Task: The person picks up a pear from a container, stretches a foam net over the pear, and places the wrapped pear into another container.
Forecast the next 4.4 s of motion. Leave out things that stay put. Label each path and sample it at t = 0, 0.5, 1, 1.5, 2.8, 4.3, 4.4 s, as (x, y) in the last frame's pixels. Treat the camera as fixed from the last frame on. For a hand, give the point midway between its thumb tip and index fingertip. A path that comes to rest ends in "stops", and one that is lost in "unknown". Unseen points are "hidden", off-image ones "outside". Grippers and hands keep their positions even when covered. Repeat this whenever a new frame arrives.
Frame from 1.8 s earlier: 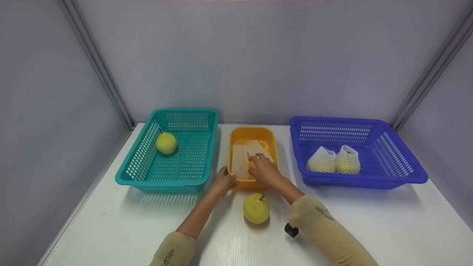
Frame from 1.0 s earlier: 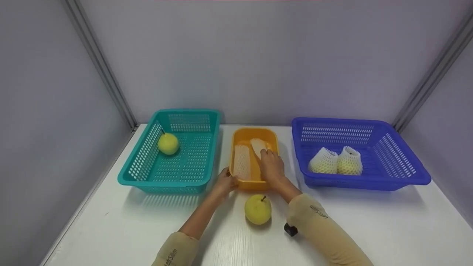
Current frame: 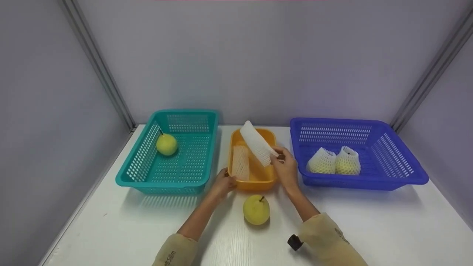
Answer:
white foam net sleeve: (258, 143) (263, 144) (261, 149) (258, 151) (269, 170) (250, 182) (253, 185)
left hand: (231, 174) (231, 174) (230, 168) (246, 165) (259, 180) (250, 175) unknown
right hand: (271, 152) (276, 156) (276, 160) (275, 162) (272, 172) (269, 176) (268, 176)

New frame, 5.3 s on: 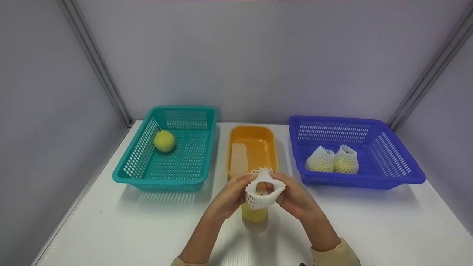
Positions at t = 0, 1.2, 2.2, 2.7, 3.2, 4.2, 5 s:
white foam net sleeve: (264, 190) (260, 199) (255, 199) (255, 199) (256, 199) (256, 205) (256, 204)
left hand: (260, 177) (248, 187) (244, 194) (238, 200) (251, 197) (251, 209) (252, 204)
right hand: (268, 174) (264, 190) (262, 196) (269, 197) (260, 197) (258, 207) (258, 198)

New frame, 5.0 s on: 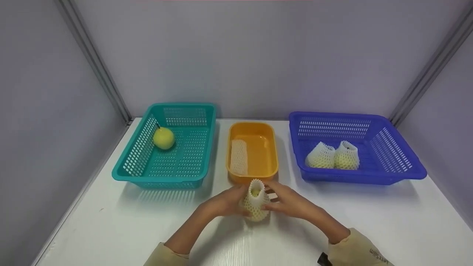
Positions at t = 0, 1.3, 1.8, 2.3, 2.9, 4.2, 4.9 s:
white foam net sleeve: (256, 201) (258, 201) (265, 173) (265, 159) (267, 159) (268, 161) (269, 168)
yellow pear: (256, 205) (258, 201) (264, 173) (265, 158) (267, 159) (268, 162) (269, 171)
left hand: (252, 200) (260, 198) (256, 172) (254, 156) (257, 158) (260, 159) (266, 169)
right hand: (258, 195) (262, 198) (272, 169) (282, 158) (285, 161) (286, 162) (283, 165)

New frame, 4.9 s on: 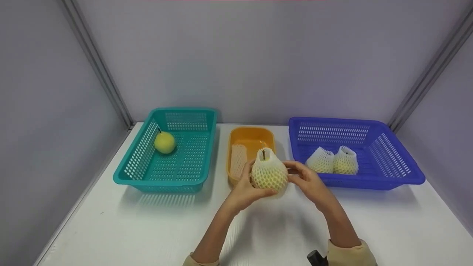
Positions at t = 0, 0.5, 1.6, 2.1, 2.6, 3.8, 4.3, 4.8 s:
white foam net sleeve: (269, 172) (272, 177) (279, 170) (276, 171) (277, 174) (273, 177) (282, 174) (307, 159)
yellow pear: (269, 175) (271, 178) (279, 171) (276, 172) (277, 176) (273, 180) (282, 177) (305, 161)
left hand: (266, 174) (268, 176) (267, 175) (266, 172) (268, 176) (267, 182) (279, 177) (293, 157)
right hand: (282, 170) (283, 172) (286, 163) (285, 165) (286, 173) (278, 180) (286, 176) (310, 160)

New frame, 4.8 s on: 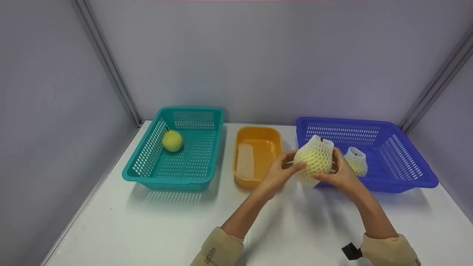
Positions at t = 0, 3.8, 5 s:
white foam net sleeve: (314, 159) (378, 162) (382, 164)
yellow pear: (313, 161) (376, 165) (381, 167)
left hand: (300, 157) (311, 168) (309, 167)
right hand: (317, 160) (381, 162) (396, 150)

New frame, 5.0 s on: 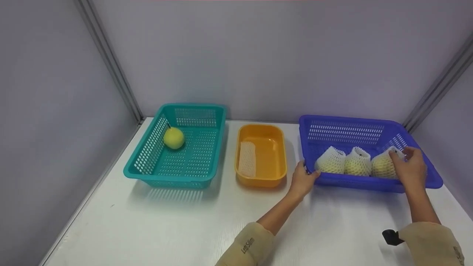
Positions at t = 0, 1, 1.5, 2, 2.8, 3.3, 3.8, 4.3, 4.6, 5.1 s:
left hand: (312, 166) (223, 161) (211, 171) (212, 170) (211, 169) (212, 170) (202, 150) (174, 131) (174, 133) (181, 129)
right hand: (401, 149) (338, 148) (273, 158) (229, 165) (213, 165) (213, 163) (212, 164) (212, 164) (214, 165) (218, 167)

